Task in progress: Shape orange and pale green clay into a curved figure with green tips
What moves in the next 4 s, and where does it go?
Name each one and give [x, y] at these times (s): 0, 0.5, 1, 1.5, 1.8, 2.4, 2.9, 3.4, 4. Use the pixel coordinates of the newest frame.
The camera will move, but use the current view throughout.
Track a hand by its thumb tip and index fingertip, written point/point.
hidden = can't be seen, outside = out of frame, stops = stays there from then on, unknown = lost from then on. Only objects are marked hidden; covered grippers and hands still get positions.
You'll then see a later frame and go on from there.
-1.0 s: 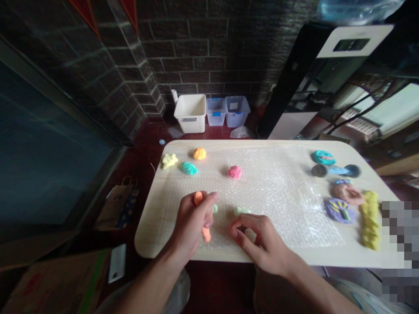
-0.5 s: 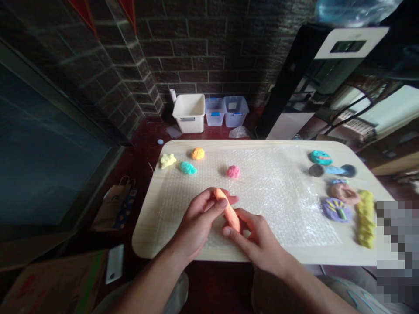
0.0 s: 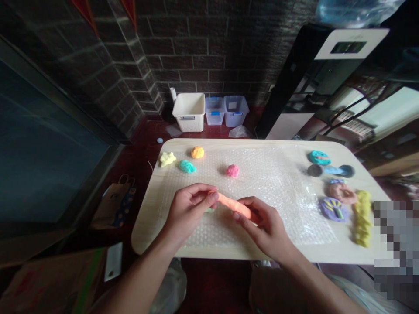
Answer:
orange clay roll: [232, 205] [245, 199] [231, 213] [206, 229] [203, 233] [209, 232] [215, 249] [213, 229] [214, 231]
larger pale green clay piece: [211, 209] [211, 209] [197, 211] [174, 231] [175, 233] [186, 228] [187, 218] stops
left hand: [221, 194]/[218, 192] [211, 214]/[214, 196] [204, 212]/[210, 202] [189, 235]/[193, 222] [189, 237]/[193, 224] [197, 232]/[200, 221] [200, 220]/[201, 204] [214, 233]/[220, 233] [214, 236]/[215, 238]
right hand: [235, 214]/[234, 210] [247, 206]/[245, 205] [229, 219]/[222, 216] [203, 235]/[197, 231] [200, 240]/[192, 235] [208, 240]/[203, 236] [215, 227]/[214, 225] [221, 233]/[217, 228] [219, 240]/[211, 230]

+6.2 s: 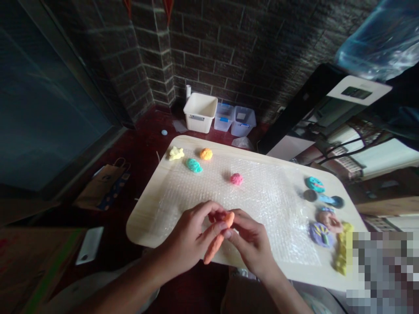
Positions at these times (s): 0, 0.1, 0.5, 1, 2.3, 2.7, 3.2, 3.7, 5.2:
orange clay roll: [218, 239] [220, 234] [247, 243] [221, 225] [220, 228] [219, 229] [222, 228] [222, 230] [222, 233]
larger pale green clay piece: [191, 215] [191, 215] [191, 215] [206, 218] [208, 227] [208, 229] [210, 227] [208, 224] [203, 222]
left hand: [227, 220]/[227, 221] [224, 215]/[221, 211] [191, 227]/[201, 209] [206, 226]/[213, 217] [207, 230]/[217, 225] [211, 233]/[218, 227] [214, 230]/[220, 223] [215, 229]/[217, 222] [213, 232]/[215, 227]
right hand: [224, 233]/[220, 221] [227, 224]/[221, 222] [237, 217]/[229, 213] [219, 232]/[214, 230] [219, 234]/[214, 233] [218, 235]/[213, 235] [219, 233]/[214, 233] [221, 237]/[218, 234] [219, 242]/[216, 230]

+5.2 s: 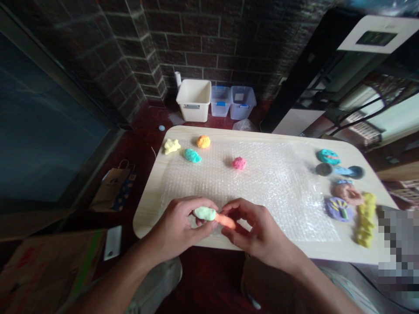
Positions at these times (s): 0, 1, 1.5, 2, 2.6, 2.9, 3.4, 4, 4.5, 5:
orange clay roll: [227, 222] [226, 221] [223, 205] [215, 202] [228, 205] [229, 205] [199, 195] [229, 201] [233, 200] [233, 201]
larger pale green clay piece: [205, 213] [206, 216] [189, 200] [186, 198] [184, 195] stops
smaller pale green clay piece: [246, 203] [246, 203] [246, 203] [246, 203] [252, 204] [256, 209] stops
left hand: [217, 222]/[219, 216] [215, 222]/[214, 226] [200, 203]/[200, 201] [192, 199]/[198, 197] [234, 211]/[238, 208] [234, 208]/[236, 210] [233, 208]/[235, 209] [235, 207]/[238, 203] [233, 205]/[237, 202] [233, 204]/[238, 200]
right hand: [225, 230]/[221, 219] [223, 226]/[218, 225] [234, 215]/[231, 211] [233, 215]/[231, 207] [245, 208]/[239, 202] [248, 215]/[243, 209] [241, 211]/[233, 207] [240, 206]/[235, 204] stops

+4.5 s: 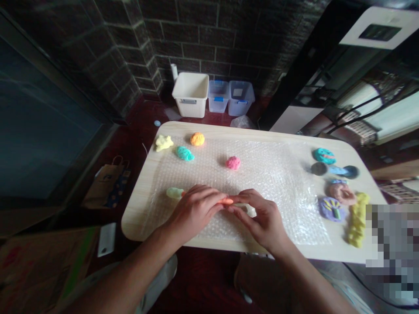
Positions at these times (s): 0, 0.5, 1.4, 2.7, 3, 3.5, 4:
orange clay roll: [225, 201] [225, 202] [223, 202] [188, 198] [187, 198] [193, 197] [193, 194]
smaller pale green clay piece: [249, 210] [249, 210] [243, 206] [239, 207] [241, 208] [243, 202] [240, 200]
left hand: [225, 205]/[229, 202] [225, 204]/[231, 200] [225, 205]/[230, 202] [227, 205]/[230, 207] [226, 205]/[225, 210] [227, 202]/[232, 203] [230, 200]/[233, 201]
right hand: [233, 207]/[227, 203] [232, 207]/[225, 203] [240, 212]/[236, 206] [236, 212]/[228, 202] [236, 211]/[228, 205] [238, 207]/[236, 201] [239, 205]/[233, 199]

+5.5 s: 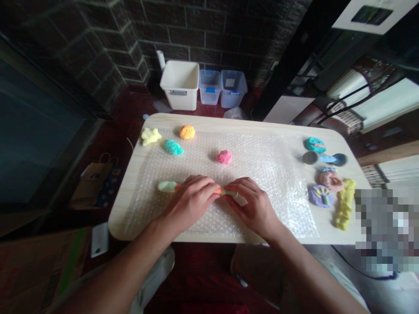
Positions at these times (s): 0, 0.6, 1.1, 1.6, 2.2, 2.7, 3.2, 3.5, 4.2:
orange clay roll: [217, 190] [181, 186] [210, 191] [199, 190] [207, 195] [226, 190] [237, 177] [232, 170] [244, 157]
larger pale green clay piece: [167, 186] [167, 186] [164, 185] [167, 186] [162, 181] [178, 160] [202, 127] [200, 113] [233, 97]
smaller pale green clay piece: [230, 192] [230, 192] [230, 192] [230, 193] [245, 203] [260, 210] [260, 219] [254, 211] [253, 213]
left hand: [218, 195]/[222, 192] [218, 193]/[222, 193] [209, 193]/[218, 180] [161, 192]/[169, 180] [164, 184]/[167, 178] [201, 184]/[201, 172] [251, 182]/[237, 169] [253, 169]/[240, 153] [269, 184]/[249, 156]
right hand: [226, 196]/[222, 192] [227, 196]/[222, 192] [226, 199]/[224, 187] [232, 198]/[228, 191] [249, 208]/[242, 199] [270, 213]/[257, 215] [262, 207]/[247, 209] [252, 197]/[242, 203] [247, 203]/[236, 206]

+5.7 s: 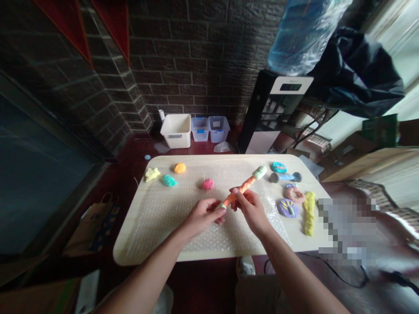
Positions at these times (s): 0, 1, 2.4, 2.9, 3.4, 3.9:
orange clay roll: [239, 190] [244, 192] [244, 196] [244, 197] [239, 196] [222, 200]
larger pale green clay piece: [259, 173] [270, 186] [272, 194] [273, 194] [266, 198] hidden
smaller pale green clay piece: [222, 207] [216, 202] [215, 202] [215, 202] [211, 197] [209, 200]
left hand: [228, 209]/[227, 206] [227, 200]/[224, 199] [226, 205]/[225, 200] [228, 204]/[226, 200] [223, 198]/[221, 198] [220, 204]/[218, 201]
right hand: [233, 189]/[231, 200] [230, 200]/[231, 193] [227, 203]/[227, 200] [228, 201]/[229, 198] [227, 202]/[224, 195] [223, 209]/[220, 191]

